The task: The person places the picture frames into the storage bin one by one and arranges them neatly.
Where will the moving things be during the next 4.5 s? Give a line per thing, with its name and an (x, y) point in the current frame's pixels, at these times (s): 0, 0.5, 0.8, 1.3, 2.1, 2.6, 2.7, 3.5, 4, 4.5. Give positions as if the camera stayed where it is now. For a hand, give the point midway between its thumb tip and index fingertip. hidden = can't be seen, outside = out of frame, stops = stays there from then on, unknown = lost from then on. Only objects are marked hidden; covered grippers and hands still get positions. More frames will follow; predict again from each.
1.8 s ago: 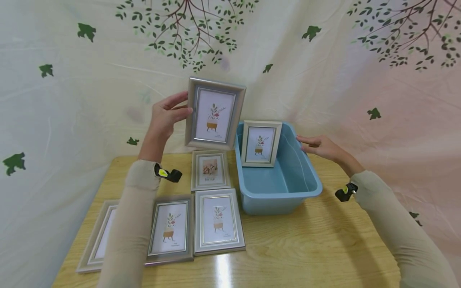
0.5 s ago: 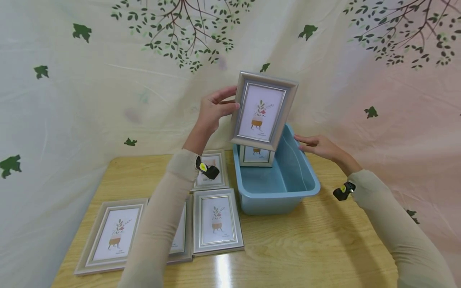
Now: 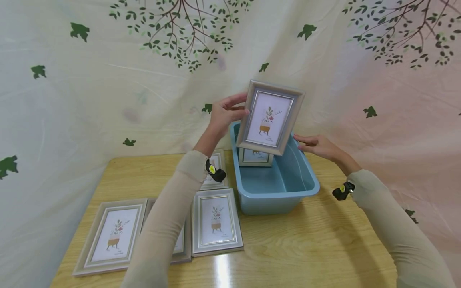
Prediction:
gray-beige picture frame with potted plant print: (269, 118) (271, 126) (270, 129) (265, 136) (264, 141) (265, 144) (266, 145) (263, 146) stops
left hand: (249, 102) (252, 110) (251, 114) (249, 122) (250, 130) (254, 133) (255, 134) (255, 131) (255, 123) (249, 125)

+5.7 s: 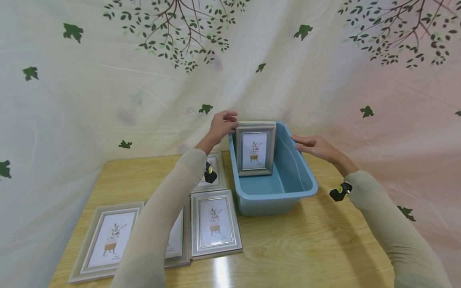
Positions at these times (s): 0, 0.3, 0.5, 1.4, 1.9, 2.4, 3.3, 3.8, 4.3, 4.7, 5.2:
left hand: (238, 119) (230, 121) (221, 125) (190, 152) (189, 162) (190, 166) (191, 165) (192, 163) (189, 160) (190, 157) (188, 155)

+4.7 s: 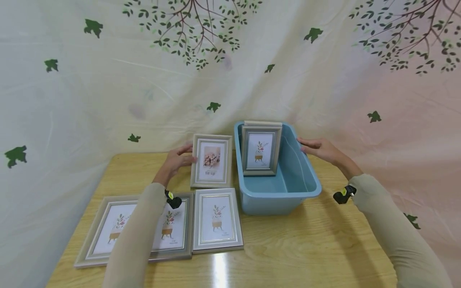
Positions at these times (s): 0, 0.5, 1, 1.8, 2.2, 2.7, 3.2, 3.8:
cream picture frame with pink flower photo: (212, 161) (212, 159) (210, 157) (204, 154) (202, 150) (201, 136) (203, 120) (224, 104)
left hand: (196, 152) (195, 150) (193, 149) (186, 148) (185, 143) (182, 128) (183, 113) (200, 96)

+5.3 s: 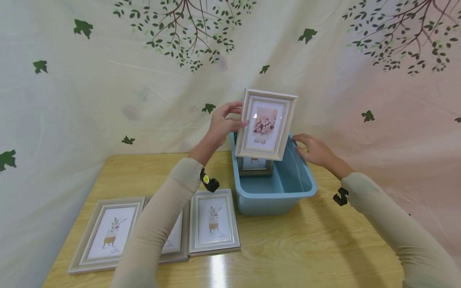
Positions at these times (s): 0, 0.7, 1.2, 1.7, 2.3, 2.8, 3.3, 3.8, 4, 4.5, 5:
cream picture frame with pink flower photo: (264, 126) (266, 135) (264, 141) (262, 142) (263, 146) (264, 149) (264, 153) (261, 154) (261, 155) stops
left hand: (246, 113) (251, 122) (246, 132) (246, 135) (251, 138) (253, 139) (253, 140) (251, 133) (249, 133) (246, 136) (245, 132)

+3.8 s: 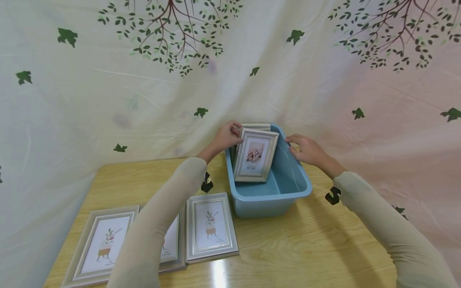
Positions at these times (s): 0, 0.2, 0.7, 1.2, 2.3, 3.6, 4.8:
left hand: (243, 135) (241, 135) (239, 138) (237, 135) (199, 146) (198, 196) (201, 196)

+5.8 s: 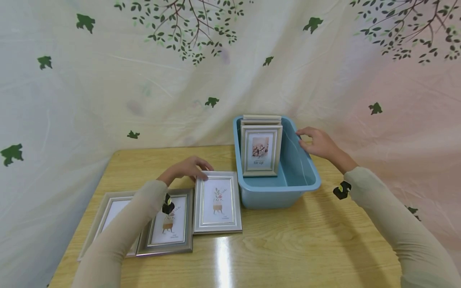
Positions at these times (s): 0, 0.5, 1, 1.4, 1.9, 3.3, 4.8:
silver-white picture frame with potted plant print: (218, 202) (217, 201) (216, 196) (214, 193) (213, 187) (196, 158) (218, 116)
left hand: (211, 175) (209, 173) (206, 169) (205, 164) (202, 158) (184, 129) (201, 81)

